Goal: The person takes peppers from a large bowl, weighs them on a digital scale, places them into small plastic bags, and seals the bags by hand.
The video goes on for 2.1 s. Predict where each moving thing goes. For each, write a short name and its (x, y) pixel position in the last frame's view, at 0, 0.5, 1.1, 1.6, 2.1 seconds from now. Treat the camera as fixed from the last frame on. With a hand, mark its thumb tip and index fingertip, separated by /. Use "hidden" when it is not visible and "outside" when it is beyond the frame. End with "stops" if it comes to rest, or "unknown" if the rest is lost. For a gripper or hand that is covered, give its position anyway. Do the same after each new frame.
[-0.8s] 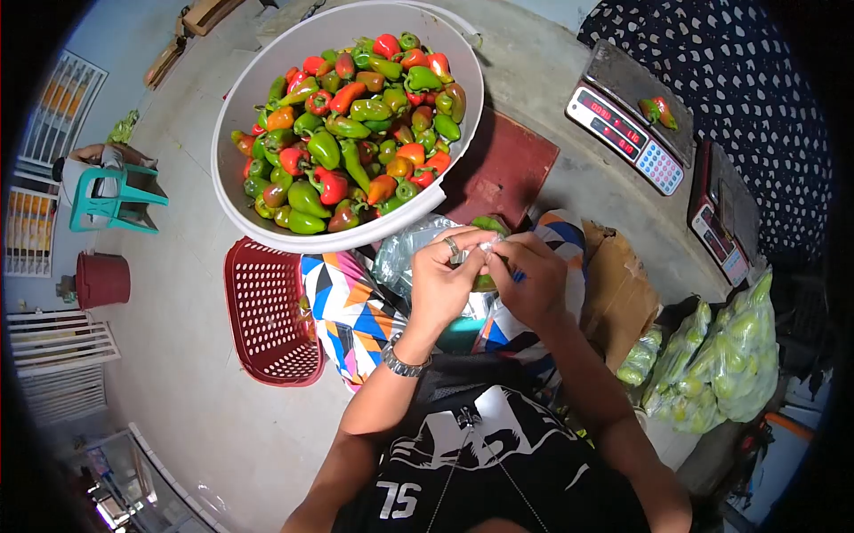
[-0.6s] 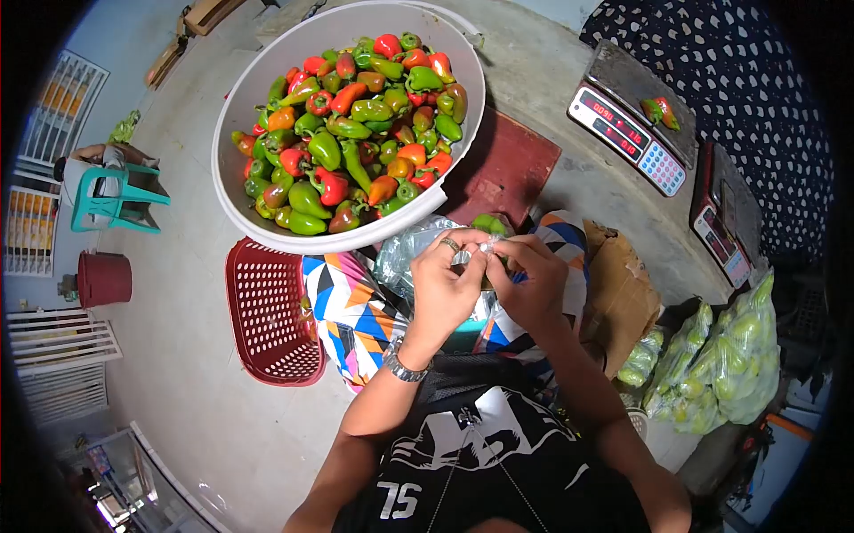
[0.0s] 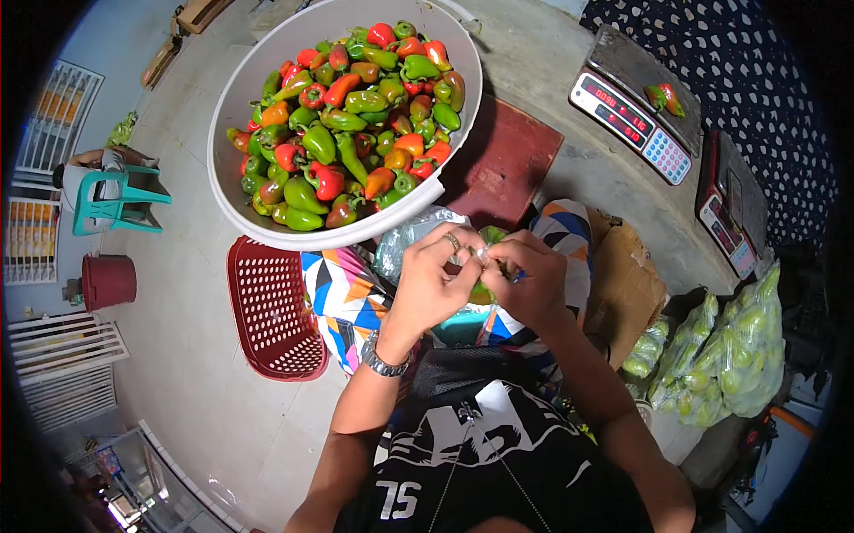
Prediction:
small clear plastic bag of peppers: (487, 266) (487, 278) (469, 252) (457, 248) (452, 244)
left hand: (472, 260)/(477, 250) (479, 267)/(481, 260) (462, 269)/(464, 263) (459, 284)/(464, 277) (462, 267)/(468, 262)
right hand: (489, 265)/(493, 256) (489, 264)/(492, 255) (473, 274)/(479, 266) (467, 277)/(477, 268) (462, 269)/(475, 262)

